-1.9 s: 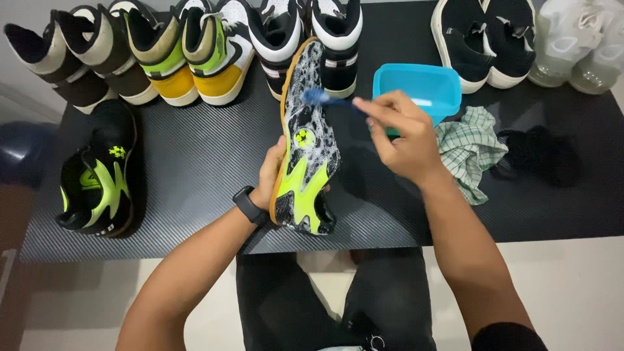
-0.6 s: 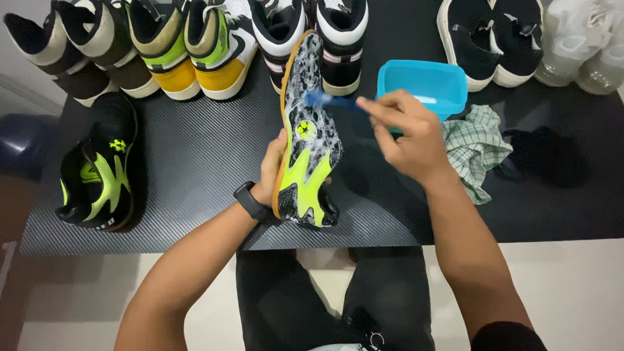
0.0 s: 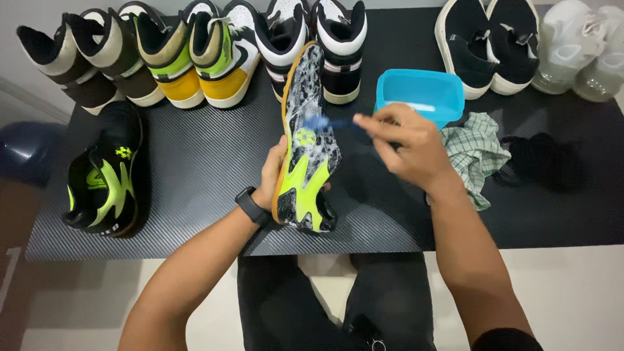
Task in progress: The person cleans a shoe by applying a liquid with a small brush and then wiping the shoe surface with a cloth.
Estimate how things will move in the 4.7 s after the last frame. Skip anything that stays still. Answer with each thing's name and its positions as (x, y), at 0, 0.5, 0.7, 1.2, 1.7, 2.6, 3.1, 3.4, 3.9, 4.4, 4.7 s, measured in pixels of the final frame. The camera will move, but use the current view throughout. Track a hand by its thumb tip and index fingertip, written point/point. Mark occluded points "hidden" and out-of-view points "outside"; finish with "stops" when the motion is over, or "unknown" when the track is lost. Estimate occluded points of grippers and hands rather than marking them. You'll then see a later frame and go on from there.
soapy black and neon green shoe: (308, 143) (304, 150) (304, 154) (301, 153) (298, 154) (306, 153) (318, 159) (323, 162) (324, 159) (324, 151) (323, 148)
blue toothbrush: (346, 123) (360, 102) (356, 106) (361, 96) (362, 94) (372, 87) (375, 87) (379, 85) (374, 91) (361, 105) (356, 112)
left hand: (290, 144)/(321, 148) (288, 143)/(327, 159) (270, 180)/(337, 166) (278, 161)/(342, 164) (285, 164)/(340, 166) (293, 165)/(341, 162) (305, 157)/(330, 164) (310, 160)/(336, 163) (312, 156)/(321, 155) (310, 146)/(317, 155) (301, 141)/(309, 151)
right hand: (375, 135)/(357, 124) (389, 120)/(373, 106) (382, 121)/(367, 108) (384, 120)/(372, 100) (386, 117)/(374, 98) (394, 112)/(382, 93) (395, 110)/(384, 93) (397, 109)/(387, 92) (397, 112)/(384, 95) (387, 123)/(370, 109) (385, 125)/(365, 114)

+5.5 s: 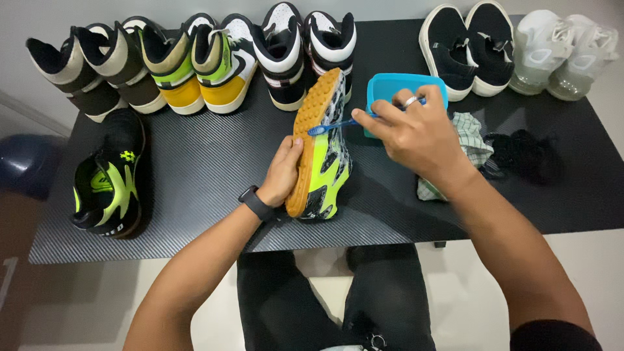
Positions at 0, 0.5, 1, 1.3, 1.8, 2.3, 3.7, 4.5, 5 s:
soapy black and neon green shoe: (321, 148) (317, 145) (316, 143) (316, 141) stops
blue toothbrush: (351, 122) (345, 144) (342, 165) (343, 168) (334, 203) (334, 193) (339, 206) (360, 197) (351, 197)
left hand: (297, 142)/(305, 153) (297, 141)/(306, 149) (293, 141)/(304, 145) (293, 140)/(303, 140) (294, 142)/(303, 138) (295, 141)/(305, 148) (290, 137)/(305, 135) (292, 137)/(313, 147) (290, 138)/(309, 144)
right hand: (378, 122)/(360, 119) (372, 151)/(351, 143) (372, 176)/(348, 163) (374, 179)/(347, 166) (352, 204)/(331, 202) (357, 195)/(333, 189) (357, 205)/(341, 207) (386, 189)/(365, 193) (381, 192)/(358, 192)

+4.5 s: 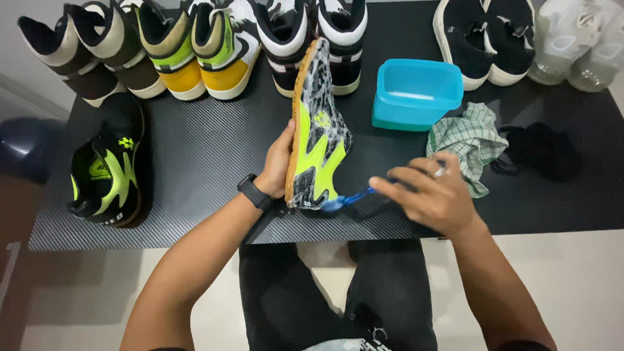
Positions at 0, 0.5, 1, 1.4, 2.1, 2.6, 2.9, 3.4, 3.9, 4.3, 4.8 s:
soapy black and neon green shoe: (318, 130) (318, 130) (319, 130) (318, 130) (324, 135) (324, 135) (320, 133) (318, 130) (315, 129) (319, 139) (317, 147)
blue toothbrush: (367, 192) (358, 192) (362, 167) (368, 142) (362, 120) (356, 149) (347, 175) (364, 166) (381, 148) (373, 151) (381, 132)
left hand: (296, 128)/(319, 138) (294, 129)/(315, 135) (297, 129)/(311, 130) (298, 131)/(301, 124) (302, 133)/(312, 145) (299, 132)/(310, 143) (303, 127)/(303, 126) (297, 130)/(308, 125) (294, 131)/(315, 135) (303, 137)/(325, 146) (306, 143)/(334, 160)
right hand: (394, 184)/(373, 188) (389, 187)/(365, 187) (389, 171)/(370, 166) (392, 160)/(375, 152) (399, 129)/(373, 119) (397, 158)/(369, 147) (380, 181)/(351, 175) (392, 178)/(372, 171) (406, 165)/(392, 154) (392, 164)/(380, 153) (398, 146)/(389, 135)

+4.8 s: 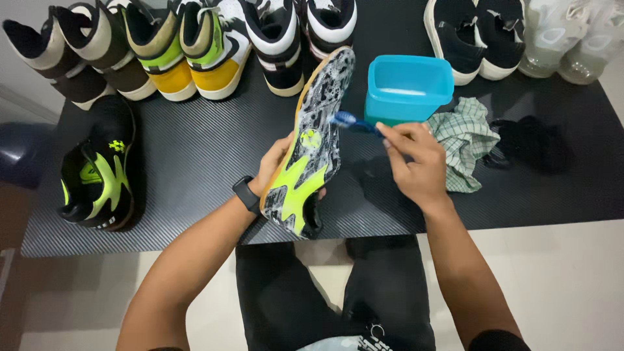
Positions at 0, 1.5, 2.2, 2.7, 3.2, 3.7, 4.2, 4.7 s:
soapy black and neon green shoe: (309, 145) (312, 139) (313, 139) (304, 144) (287, 139) (288, 139) (305, 145) (315, 148)
blue toothbrush: (372, 129) (355, 102) (342, 99) (359, 69) (347, 82) (351, 72) (358, 73) (367, 82)
left hand: (297, 141)/(326, 158) (293, 131)/(322, 143) (300, 126)/(313, 118) (285, 140)/(310, 142) (266, 146)/(329, 138) (273, 153)/(327, 146) (286, 133)/(313, 139) (300, 137)/(313, 128)
right hand: (390, 142)/(380, 132) (386, 112)/(365, 103) (375, 106)/(349, 99) (379, 97)/(368, 76) (366, 106)/(354, 87) (367, 99)/(359, 78) (372, 107)/(366, 85) (388, 100)/(376, 83)

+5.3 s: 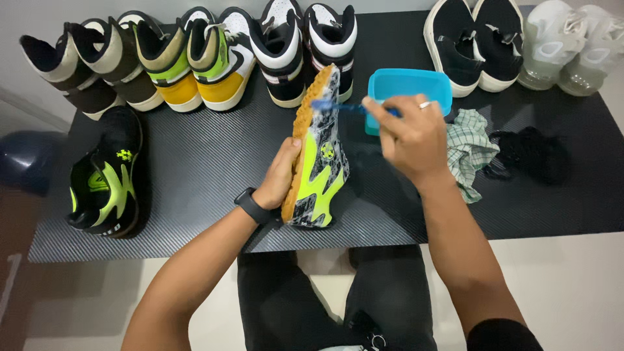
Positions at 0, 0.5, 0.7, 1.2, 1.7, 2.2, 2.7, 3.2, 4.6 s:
soapy black and neon green shoe: (317, 152) (318, 148) (317, 147) (312, 144) (313, 143) (314, 145) (308, 140) stops
blue toothbrush: (357, 108) (351, 126) (347, 147) (334, 177) (330, 198) (343, 180) (350, 206) (358, 192) (354, 159)
left hand: (298, 144)/(304, 157) (302, 143)/(306, 157) (300, 143)/(302, 155) (293, 140)/(297, 154) (295, 137)/(300, 152) (296, 142)/(309, 145) (289, 131)/(307, 132) (291, 133)/(307, 133) (297, 137)/(313, 133)
right hand: (388, 119)/(364, 107) (379, 130)/(357, 124) (371, 151)/(352, 146) (360, 185)/(336, 175) (359, 200)/(332, 193) (372, 190)/(350, 179) (382, 200)/(358, 201) (387, 193)/(364, 191) (381, 173)/(362, 159)

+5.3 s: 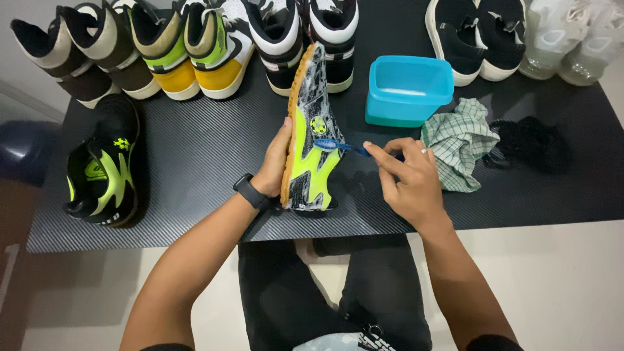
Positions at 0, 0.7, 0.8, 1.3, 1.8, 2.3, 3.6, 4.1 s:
soapy black and neon green shoe: (312, 132) (310, 132) (309, 130) (317, 139) (308, 143) (305, 146) (311, 154) (321, 153)
blue toothbrush: (358, 149) (355, 145) (355, 144) (354, 138) (359, 134) (360, 140) (373, 103) (374, 107)
left hand: (301, 125)/(313, 121) (296, 120)/(317, 127) (292, 120)/(315, 129) (297, 136)/(324, 149) (293, 137)/(321, 143) (293, 140)/(323, 152) (298, 143)/(323, 149) (313, 138)/(327, 152)
right hand: (386, 164)/(366, 154) (383, 162)/(363, 150) (383, 160)/(363, 147) (376, 146)/(362, 138) (383, 145)/(366, 137) (382, 151)/(368, 145) (394, 126)/(385, 108) (398, 127)/(383, 110)

